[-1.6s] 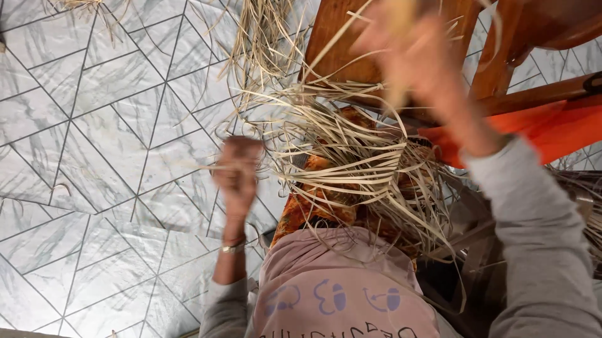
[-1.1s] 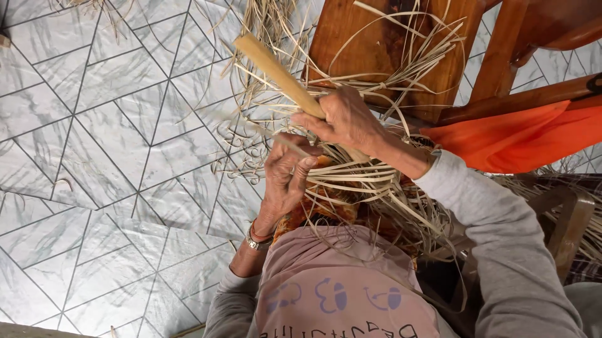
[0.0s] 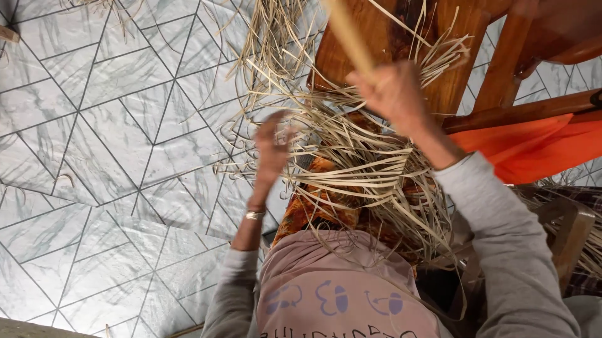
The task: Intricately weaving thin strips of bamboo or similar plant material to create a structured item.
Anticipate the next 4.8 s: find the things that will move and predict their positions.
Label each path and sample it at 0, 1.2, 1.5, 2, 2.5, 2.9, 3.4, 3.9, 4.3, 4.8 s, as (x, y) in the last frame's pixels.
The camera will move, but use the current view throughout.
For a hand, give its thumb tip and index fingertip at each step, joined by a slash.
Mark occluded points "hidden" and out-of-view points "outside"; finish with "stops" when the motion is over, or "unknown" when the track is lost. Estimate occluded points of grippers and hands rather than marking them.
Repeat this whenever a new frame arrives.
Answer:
flat bamboo scraper stick: (356, 49) (396, 36) (320, 82) (383, 34) (407, 53) (420, 96) stops
long thin dried leaf strip: (293, 131) (327, 121) (337, 118) (353, 118) (303, 130) (351, 113) (433, 174) (493, 169) (454, 217) (431, 212)
left hand: (295, 124)/(294, 115) (252, 180)/(244, 182) (344, 125)/(346, 133) (317, 167)/(321, 177) (296, 154)/(307, 155) (340, 132)/(351, 129) (397, 165)/(409, 166) (354, 144)/(366, 152) (454, 218)/(452, 216) (425, 191)/(429, 199)
right hand: (350, 77)/(356, 83) (391, 43)/(410, 51) (324, 94)/(343, 94) (379, 40)/(394, 53) (396, 69)/(416, 79) (395, 87)/(393, 79) (477, 183)/(471, 189) unknown

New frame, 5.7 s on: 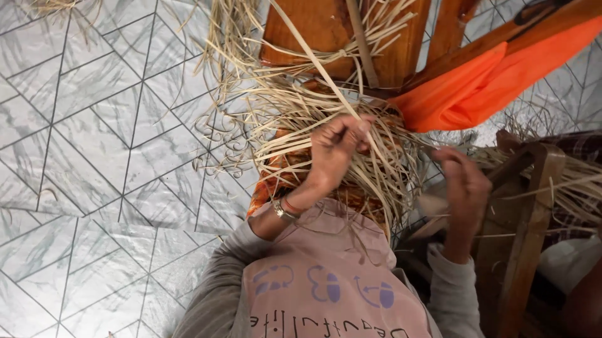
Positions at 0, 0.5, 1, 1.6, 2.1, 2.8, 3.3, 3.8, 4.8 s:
long thin dried leaf strip: (362, 127) (370, 145) (384, 169) (429, 173) (418, 187) (411, 192) (409, 190) (408, 190) (406, 186)
left hand: (360, 123)/(367, 127) (348, 112)/(354, 116) (365, 113)/(381, 121) (424, 171)/(423, 173) (419, 182)/(416, 184) (417, 189)/(409, 192) (413, 188)/(406, 192) (412, 189)/(402, 192) (411, 184)/(402, 188)
right hand: (444, 163)/(437, 155) (402, 184)/(396, 186) (394, 198)/(389, 196) (432, 178)/(425, 175) (419, 189)/(415, 187) (409, 195)/(407, 194) (407, 193)/(405, 193) (407, 192)/(405, 194) (404, 187)/(402, 190)

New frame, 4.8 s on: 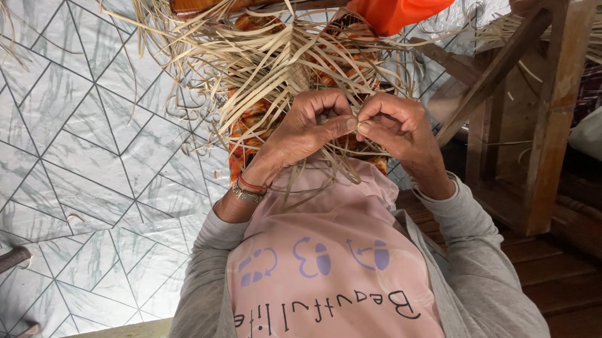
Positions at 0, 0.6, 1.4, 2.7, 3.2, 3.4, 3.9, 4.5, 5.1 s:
left hand: (360, 120)/(354, 126) (360, 121)/(353, 127) (358, 125)/(352, 130) (350, 121)/(345, 128) (352, 123)/(347, 128) (350, 123)/(347, 126) (353, 123)/(348, 127) (352, 121)/(347, 127) (347, 122)/(344, 128)

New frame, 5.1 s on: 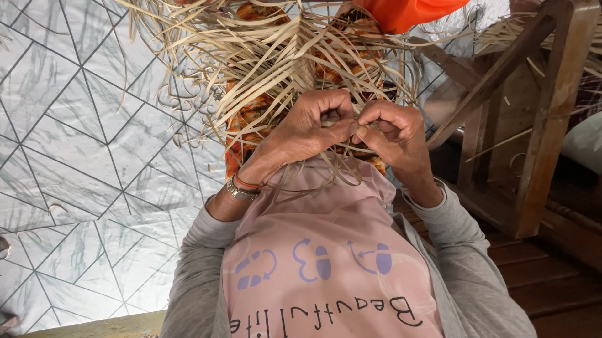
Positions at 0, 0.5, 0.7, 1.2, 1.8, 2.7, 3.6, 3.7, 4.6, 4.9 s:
long thin dried leaf strip: (357, 123) (359, 128) (360, 131) (362, 137) (363, 136) (364, 139) (367, 139) (366, 139) (369, 136) (364, 134)
left hand: (356, 122)/(353, 128) (359, 129)/(354, 134) (360, 129)/(354, 137) (360, 138)/(357, 143) (362, 143)/(359, 148) (366, 144)/(362, 150) (366, 144)/(364, 150) (367, 143)/(365, 150) (371, 139)/(367, 147) (364, 137)/(359, 145)
right hand: (356, 130)/(358, 135) (359, 131)/(360, 136) (357, 135)/(359, 141) (360, 142)/(362, 146) (361, 143)/(364, 145) (367, 146)/(364, 147) (366, 144)/(369, 146) (367, 143)/(368, 145) (368, 140)/(370, 142) (363, 139)/(367, 139)

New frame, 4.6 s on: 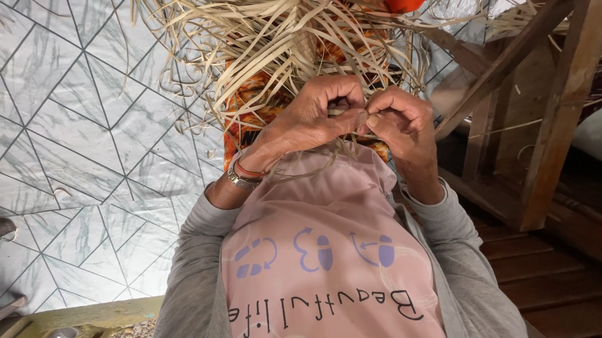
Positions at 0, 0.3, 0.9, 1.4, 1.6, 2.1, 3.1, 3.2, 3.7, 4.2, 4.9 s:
long thin dried leaf strip: (367, 112) (362, 111) (366, 112) (376, 106) (376, 112) (370, 125) (353, 117) (351, 113) (354, 114) (354, 105) (354, 108)
left hand: (368, 114)/(364, 122) (362, 113)/(356, 121) (369, 118)/(363, 119) (368, 115)/(369, 102) (367, 111)/(373, 105) (364, 121)/(363, 128) (352, 115)/(350, 118) (345, 110)/(345, 112) (355, 108)/(352, 112) (351, 107)/(349, 99) (350, 106)/(351, 104)
right hand: (366, 117)/(368, 120) (361, 116)/(366, 117) (364, 112)/(363, 100) (393, 104)/(387, 103) (381, 114)/(383, 113) (367, 124)/(377, 127) (357, 119)/(364, 113) (360, 117)/(366, 108) (359, 110)/(360, 110) (360, 107)/(362, 106) (354, 108)/(358, 109)

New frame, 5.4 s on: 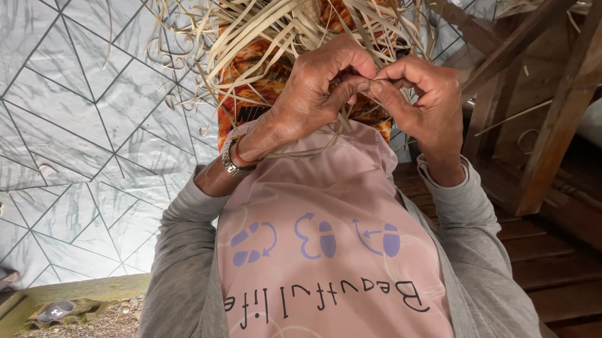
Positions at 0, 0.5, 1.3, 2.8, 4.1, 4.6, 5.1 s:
left hand: (369, 73)/(367, 79) (359, 72)/(365, 78) (363, 72)/(365, 78) (368, 65)/(369, 70) (362, 74)/(370, 80) (365, 69)/(371, 74) (378, 68)/(379, 63)
right hand: (372, 79)/(374, 83) (369, 76)/(380, 83) (372, 78)/(375, 83) (367, 83)/(369, 86) (381, 82)/(385, 84) (388, 81)/(387, 80) (379, 72)/(379, 73)

